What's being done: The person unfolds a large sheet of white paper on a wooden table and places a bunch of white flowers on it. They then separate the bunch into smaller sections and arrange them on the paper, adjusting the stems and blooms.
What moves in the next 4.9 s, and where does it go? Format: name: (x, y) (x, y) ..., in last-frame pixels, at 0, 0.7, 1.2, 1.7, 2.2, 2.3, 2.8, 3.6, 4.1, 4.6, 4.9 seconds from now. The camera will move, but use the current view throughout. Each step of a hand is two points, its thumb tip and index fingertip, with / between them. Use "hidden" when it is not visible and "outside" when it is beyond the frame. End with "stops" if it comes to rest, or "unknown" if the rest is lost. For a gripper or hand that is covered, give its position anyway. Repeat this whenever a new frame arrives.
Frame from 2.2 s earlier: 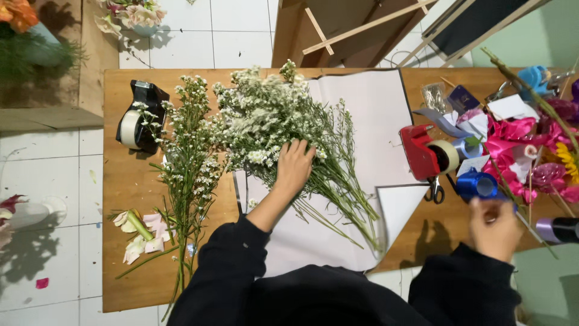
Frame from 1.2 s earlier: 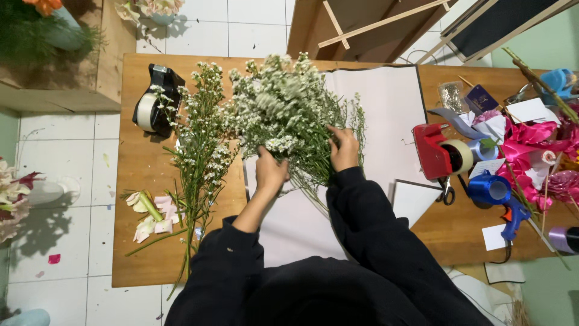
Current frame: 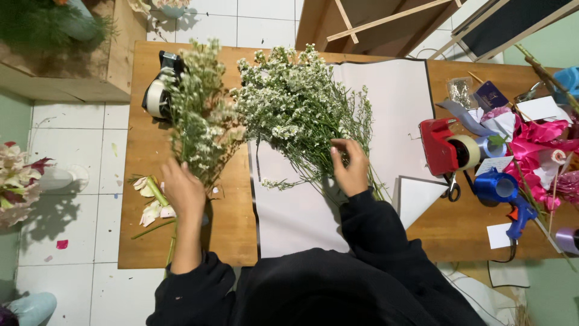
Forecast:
smaller bunch of white flowers: (194, 131) (282, 122) (259, 106) (287, 100) (351, 106) (363, 92) (300, 101) (295, 110) (326, 102) (325, 99) (335, 101)
wilted branching flower stem: hidden hidden hidden hidden (157, 108) (164, 109) (159, 116) (225, 128) (198, 143) (191, 149) (191, 149)
left hand: (185, 165)/(176, 161) (248, 194)/(246, 170) (246, 201)/(255, 190) (264, 185)/(271, 176) (194, 179)/(200, 169) (190, 182)/(198, 173) (194, 187)/(203, 180) (283, 183)/(283, 178) (188, 189)/(184, 183) (274, 171)/(266, 157) (225, 178)/(210, 175)
right hand: (333, 149)/(332, 141) (264, 176)/(269, 161) (262, 174)/(261, 160) (271, 163)/(270, 157) (334, 147)/(328, 141) (345, 145)/(339, 138) (292, 165)/(280, 162) (313, 157)/(308, 155) (346, 151)/(342, 147) (331, 151)/(325, 149) (341, 156)/(335, 154)

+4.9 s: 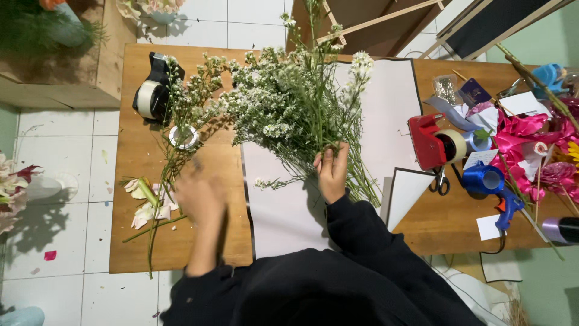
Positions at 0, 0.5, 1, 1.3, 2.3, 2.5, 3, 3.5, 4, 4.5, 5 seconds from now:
large bunch of white flowers: (295, 118) (295, 118) (295, 118) (295, 118) (295, 118) (295, 118) (295, 118) (294, 116) (306, 105) (292, 114) (296, 123)
smaller bunch of white flowers: (323, 95) (244, 151) (242, 158) (250, 162) (248, 133) (263, 135) (255, 157) (252, 185) (281, 174) (266, 137) hidden
wilted branching flower stem: (181, 145) (181, 145) (181, 145) (181, 145) (181, 145) (186, 137) (168, 148) stops
small white flower sprig: hidden hidden (395, 118) (494, 83) hidden hidden hidden hidden hidden hidden hidden
left hand: (217, 176)/(201, 174) (225, 170)/(228, 171) (269, 180)/(263, 177) (252, 155)/(229, 159) (266, 156)/(256, 143) (219, 147)/(208, 137) (199, 150)/(198, 148) (241, 175)/(227, 174) (280, 153)/(265, 154) (268, 140)/(263, 143) (298, 182)/(301, 178)
right hand: (331, 149)/(325, 148) (294, 190)/(285, 179) (392, 160)/(380, 163) (436, 138)/(434, 125) (268, 161)/(268, 153) (286, 150)/(287, 145) (287, 181)/(288, 176) (283, 166)/(291, 141) (321, 130)/(322, 119) (301, 165)/(299, 141) (363, 180)/(374, 176)

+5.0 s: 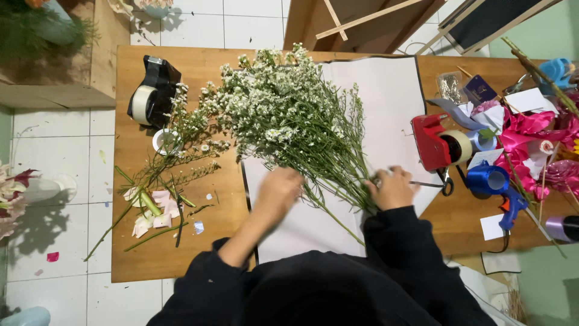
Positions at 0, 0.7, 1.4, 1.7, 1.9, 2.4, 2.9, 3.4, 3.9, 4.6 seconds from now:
large bunch of white flowers: (291, 124) (291, 124) (291, 118) (290, 118) (292, 119) (291, 116) (288, 116) (291, 116) (292, 111) (300, 120)
left hand: (301, 189)/(303, 185) (330, 185)/(331, 184) (289, 156)/(291, 154) (300, 161)/(293, 155) (305, 157)/(297, 145) (285, 145)/(286, 128) (295, 155)/(293, 147) (298, 126)/(297, 108) (299, 134)/(287, 117) (312, 162)/(309, 143)
right hand: (366, 184)/(377, 179) (423, 215)/(432, 215) (306, 135)/(303, 123) (316, 129)/(316, 127) (317, 129)/(319, 127) (299, 147)/(299, 145) (299, 130)/(293, 123) (319, 122)/(344, 106) (330, 117)/(339, 112) (339, 173)/(351, 154)

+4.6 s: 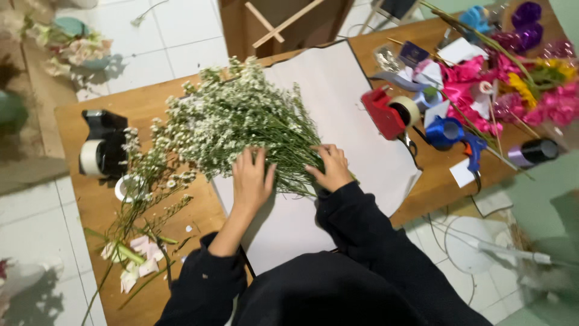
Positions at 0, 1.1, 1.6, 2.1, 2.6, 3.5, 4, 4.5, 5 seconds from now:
large bunch of white flowers: (253, 131) (267, 137) (267, 137) (267, 137) (267, 137) (267, 137) (260, 136) stops
left hand: (274, 167)/(266, 150) (324, 203)/(305, 190) (325, 211)/(301, 190) (325, 211)/(300, 189) (326, 210)/(301, 189) (326, 210)/(301, 187) (304, 189)/(289, 180) (281, 194)/(273, 187) (292, 175)/(289, 165)
right hand: (306, 169)/(311, 148) (350, 186)/(349, 176) (348, 183)/(347, 174) (350, 181)/(347, 172) (405, 139)/(404, 133) (447, 107)/(489, 94) (321, 167)/(321, 153) (326, 166)/(323, 159) (335, 155)/(335, 143)

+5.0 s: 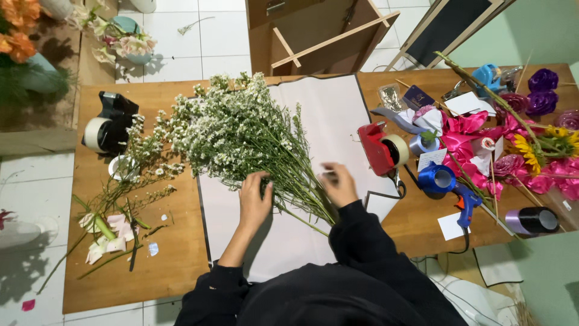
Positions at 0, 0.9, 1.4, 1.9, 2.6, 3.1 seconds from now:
left hand: (271, 185)/(270, 175) (144, 191)/(133, 185) (141, 200)/(128, 194) (147, 192)/(136, 186) (249, 191)/(249, 183) (365, 239)/(363, 226)
right hand: (319, 176)/(322, 165) (395, 138)/(429, 138) (351, 153)/(381, 142) (319, 172)/(325, 160) (309, 197)/(309, 182) (320, 129)/(331, 117)

